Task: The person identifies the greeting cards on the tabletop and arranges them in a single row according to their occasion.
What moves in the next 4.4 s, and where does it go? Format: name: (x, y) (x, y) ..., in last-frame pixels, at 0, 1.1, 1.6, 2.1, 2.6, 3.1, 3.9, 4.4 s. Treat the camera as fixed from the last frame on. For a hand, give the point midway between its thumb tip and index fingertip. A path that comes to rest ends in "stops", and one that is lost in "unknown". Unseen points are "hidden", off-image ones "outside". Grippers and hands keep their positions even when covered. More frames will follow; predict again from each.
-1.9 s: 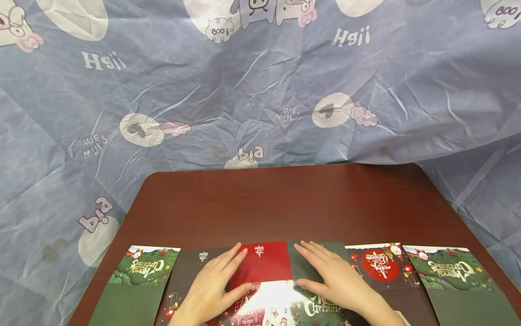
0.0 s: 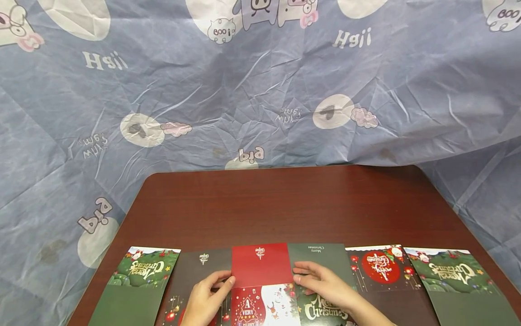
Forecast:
red Christmas card: (263, 284) (263, 284) (265, 278) (265, 272) (264, 265) (263, 253) (254, 228) (233, 217)
left hand: (239, 275) (241, 277) (242, 276) (240, 273) (238, 265) (236, 253) (224, 229) (204, 220)
right hand: (301, 271) (298, 275) (300, 270) (302, 266) (303, 260) (303, 248) (295, 225) (274, 216)

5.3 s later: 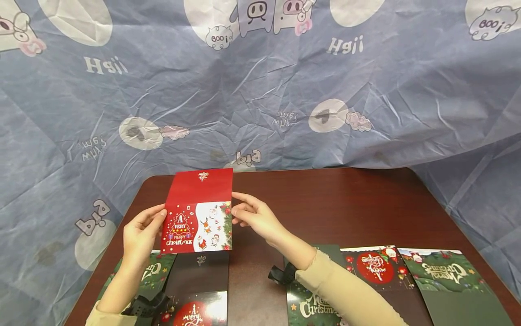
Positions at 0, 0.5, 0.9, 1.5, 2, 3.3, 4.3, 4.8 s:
red Christmas card: (199, 206) (188, 205) (183, 204) (173, 201) (168, 196) (163, 196) (159, 203) (157, 203)
left hand: (170, 209) (164, 207) (160, 207) (150, 202) (145, 199) (142, 200) (137, 209) (131, 209)
right hand: (238, 204) (225, 205) (218, 207) (215, 221) (215, 240) (223, 276) (231, 299) (233, 302)

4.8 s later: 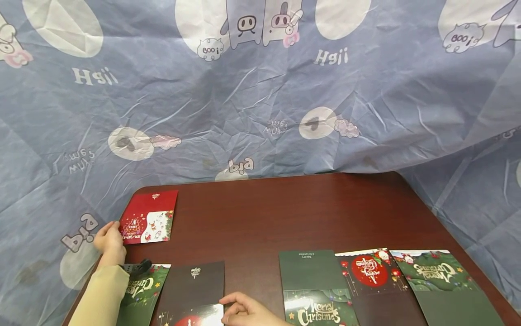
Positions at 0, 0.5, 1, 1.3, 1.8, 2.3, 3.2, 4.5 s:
left hand: (121, 221) (118, 221) (121, 224) (127, 226) (137, 235) (145, 258) (157, 283) (169, 292)

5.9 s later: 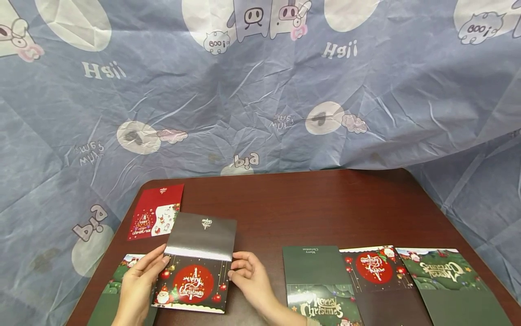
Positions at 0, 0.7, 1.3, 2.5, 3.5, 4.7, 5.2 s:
dark brown Christmas card with red circle: (197, 259) (199, 238) (198, 227) (198, 209) (200, 205) (204, 205) (203, 203)
left hand: (171, 251) (174, 233) (175, 220) (177, 205) (181, 202) (187, 201) (186, 200)
right hand: (236, 266) (235, 241) (233, 235) (236, 246) (243, 257) (281, 258) (307, 259)

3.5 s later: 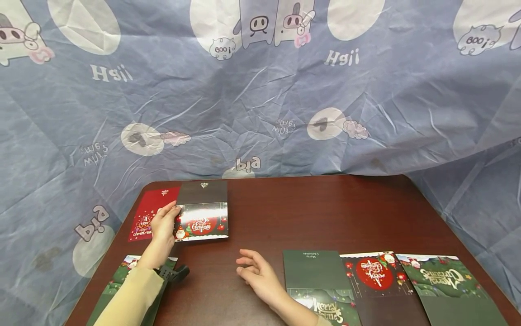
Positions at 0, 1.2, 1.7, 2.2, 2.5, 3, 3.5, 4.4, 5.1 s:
left hand: (183, 204) (188, 203) (188, 202) (185, 202) (193, 203) (214, 212) (229, 226) (261, 254) (282, 282)
right hand: (244, 259) (282, 261) (307, 262) (320, 265) (326, 267) (335, 268) (345, 270) (356, 278) (353, 282)

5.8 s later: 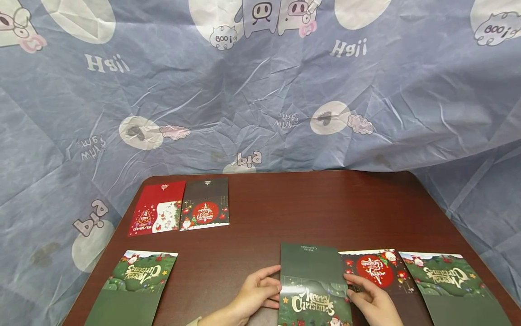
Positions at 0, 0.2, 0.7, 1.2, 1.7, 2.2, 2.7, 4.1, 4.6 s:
green Merry Christmas card: (313, 282) (311, 278) (304, 269) (294, 252) (286, 240) (278, 226) (271, 218) (260, 202) (258, 198)
left hand: (288, 278) (286, 273) (278, 264) (269, 250) (261, 238) (253, 227) (248, 221) (240, 207) (239, 203)
right hand: (351, 284) (350, 280) (341, 268) (331, 252) (323, 239) (315, 224) (307, 218) (290, 206) (288, 205)

